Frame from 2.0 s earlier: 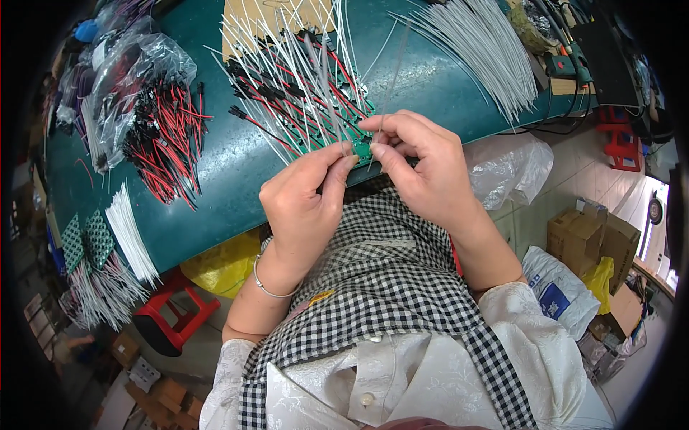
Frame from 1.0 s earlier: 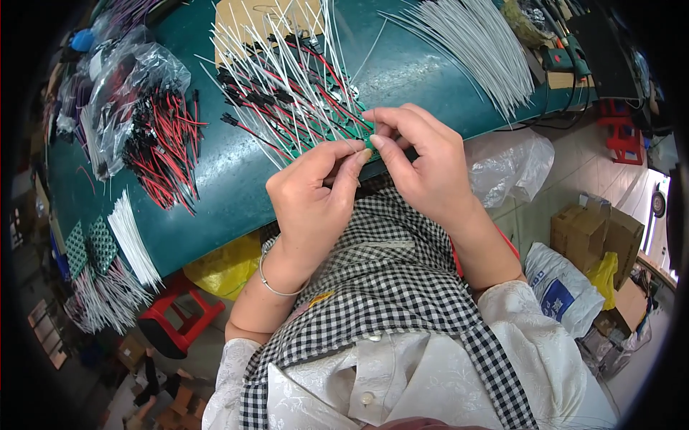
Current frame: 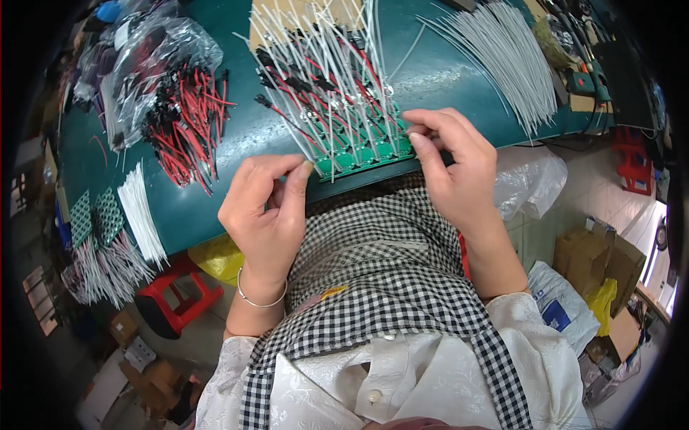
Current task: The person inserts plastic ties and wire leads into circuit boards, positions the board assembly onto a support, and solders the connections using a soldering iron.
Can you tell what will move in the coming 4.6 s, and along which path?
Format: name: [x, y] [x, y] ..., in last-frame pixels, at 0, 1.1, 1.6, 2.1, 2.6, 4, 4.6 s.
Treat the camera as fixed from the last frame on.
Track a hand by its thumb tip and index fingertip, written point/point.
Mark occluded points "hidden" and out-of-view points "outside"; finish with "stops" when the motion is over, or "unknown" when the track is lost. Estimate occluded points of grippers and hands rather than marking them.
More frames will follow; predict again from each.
green circuit board panel with wires: [353, 134] [331, 133] stops
left hand: [306, 164]/[300, 159] [318, 186]/[310, 189] [156, 262]/[154, 266] [150, 242]/[149, 246] [228, 153]/[220, 159] [234, 89]/[213, 100] [227, 121]/[220, 127]
right hand: [417, 134]/[410, 118] [368, 167]/[362, 161] [360, 192]/[352, 184] [349, 180]/[336, 161] [352, 184]/[339, 163] [372, 165]/[374, 164] [366, 160]/[372, 164]

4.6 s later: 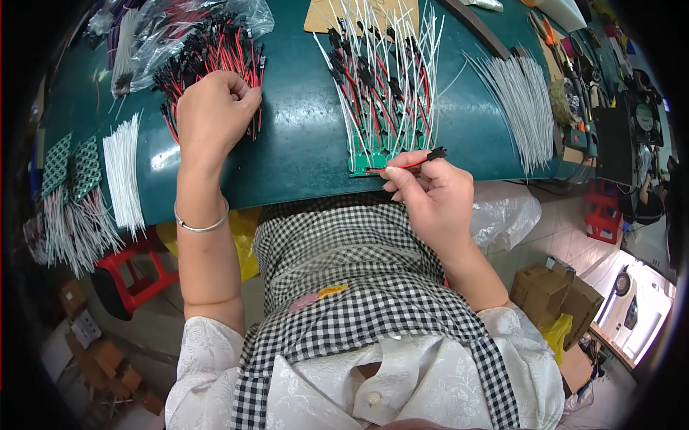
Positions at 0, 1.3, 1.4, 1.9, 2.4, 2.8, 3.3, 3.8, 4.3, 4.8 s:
red and black connector lead: [409, 166] [355, 137] [357, 136] hidden hidden hidden hidden hidden hidden hidden
red and black connector lead: hidden [283, 114] [298, 122] [438, 159] [415, 170] [416, 170] [393, 150] hidden hidden hidden
red and black connector lead: hidden hidden hidden hidden hidden [241, 113] [199, 111] [368, 187] [435, 166] [433, 163]
red and black connector lead: hidden hidden hidden hidden [256, 133] [256, 133] [256, 133] [256, 133] [257, 118] [281, 116]
left hand: [253, 92]/[242, 97] [288, 155]/[290, 141] [301, 166]/[305, 153] [311, 155]/[309, 149] [256, 137]/[244, 141] [235, 132]/[230, 139] [198, 132]/[198, 121] [350, 202]/[356, 193] [253, 145]/[240, 143] [231, 140]/[226, 146]
right hand: [392, 166]/[396, 170] [358, 160]/[376, 162] [363, 159]/[376, 158] [424, 165]/[433, 167] [401, 171]/[402, 167] [403, 170]/[406, 168] [393, 163]/[400, 162] [374, 200]/[373, 172] [418, 168]/[418, 164] [417, 166]/[421, 169]

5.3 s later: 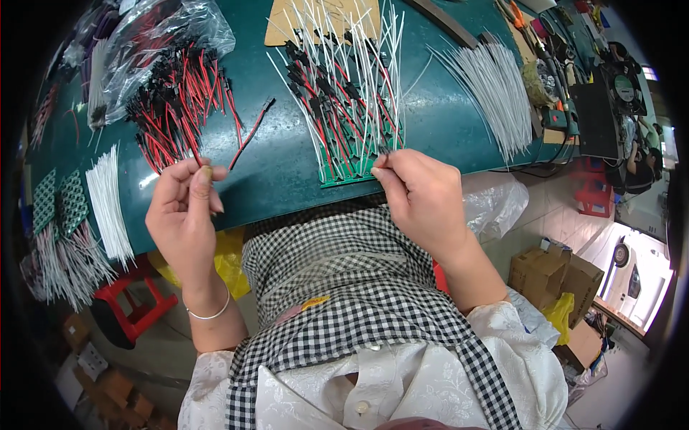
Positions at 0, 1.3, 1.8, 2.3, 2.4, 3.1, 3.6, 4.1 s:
red and black connector lead: [192, 138] [432, 177] [399, 145] hidden hidden hidden hidden hidden
red and black connector lead: [252, 133] [269, 129] [195, 129] [402, 177] [421, 177] [444, 172] [443, 172] [394, 150]
left hand: [203, 166]/[204, 160] [247, 152]/[238, 148] [195, 149]/[198, 143] [371, 215]/[373, 205] [377, 218]/[374, 213] [323, 191]/[307, 179] [323, 189]/[308, 178] [323, 188]/[306, 170]
right hand: [379, 170]/[388, 167] [413, 169]/[410, 167] [395, 167]/[403, 163] [386, 197]/[387, 189] [397, 203]/[397, 200] [420, 168]/[418, 165] [421, 167]/[419, 163] [402, 163]/[409, 152]

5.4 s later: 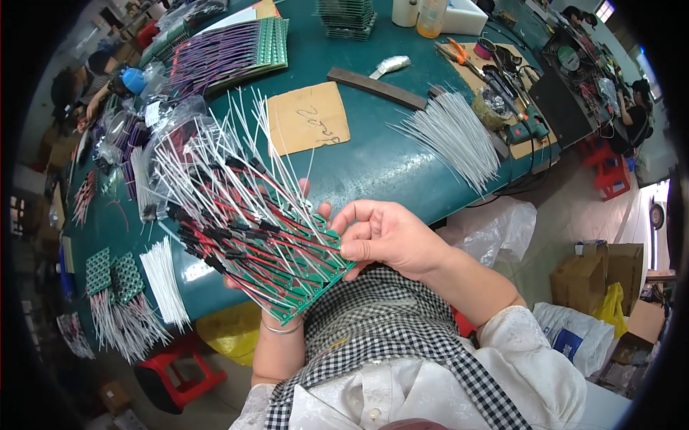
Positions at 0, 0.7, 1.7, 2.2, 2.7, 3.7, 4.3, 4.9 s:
green circuit board panel with wires: [291, 263] [250, 255] [281, 246] [280, 271] [298, 219] [335, 219] stops
brown cardboard sheet: [307, 118] [310, 123] [389, 166] [294, 232] [311, 185] [321, 215] stops
left hand: [215, 287]/[265, 183] [186, 280]/[223, 189] [207, 259]/[269, 168] [262, 268]/[315, 200] [311, 201]/[298, 166] [358, 226]/[312, 183] [338, 245]/[334, 210] [349, 250]/[344, 214]
right hand: [342, 244]/[335, 232] [323, 130]/[313, 90] [400, 196]/[398, 172] [320, 317]/[296, 217] [324, 249]/[310, 179] [345, 208]/[336, 192] [347, 215]/[343, 195] [355, 91]/[362, 81]

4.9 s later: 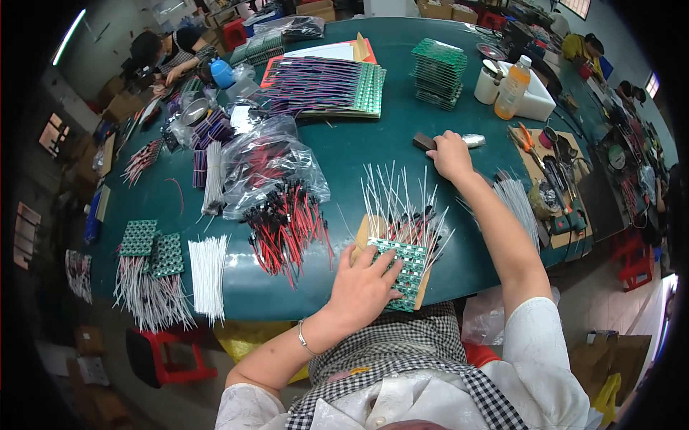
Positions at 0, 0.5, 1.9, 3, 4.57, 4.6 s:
dark flat metal bar: [444, 153] [410, 200] [419, 206] stops
soldering iron: hidden hidden [557, 201] [416, 301] [399, 307] [394, 308]
left hand: [396, 293]/[401, 262] [394, 288]/[399, 256] [382, 282]/[388, 256] [320, 287]/[316, 301] [377, 353]/[377, 323] [396, 347]/[394, 320]
right hand: [430, 153]/[438, 144] [412, 216]/[395, 204] [569, 210]/[559, 209] [408, 322]/[408, 310] [416, 330]/[412, 328] [402, 335]/[395, 333]

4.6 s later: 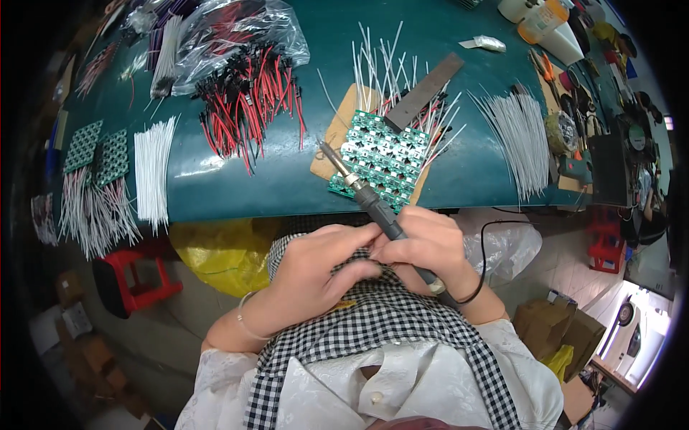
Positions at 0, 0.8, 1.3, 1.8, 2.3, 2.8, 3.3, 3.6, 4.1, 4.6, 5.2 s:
soldering iron: [382, 215] [423, 223] [412, 219] [409, 218] [433, 214] [418, 212] [437, 219] [423, 227] [418, 230] [438, 223] [433, 219]
thin solder wire: hidden [326, 199] [326, 200] [329, 200] [339, 201] [338, 200] [339, 203] [346, 201] [352, 203] [355, 204] [357, 204]
left hand: [379, 269]/[381, 232] [319, 208]/[313, 212] [318, 212]/[311, 215] [323, 211]/[317, 212] [331, 214]/[324, 213] [332, 211]/[325, 212] [330, 213]/[324, 214] [340, 212]/[334, 211] [346, 211]/[341, 210] [351, 213]/[345, 210] [353, 212]/[348, 210]
right hand: [387, 254]/[383, 252] [413, 231]/[424, 208] [405, 225]/[410, 205] [401, 228]/[406, 206] [424, 221]/[430, 198] [415, 224]/[409, 202] [430, 228]/[435, 208] [415, 232]/[423, 213] [412, 234]/[418, 218] [430, 228]/[437, 211] [429, 231]/[428, 209]

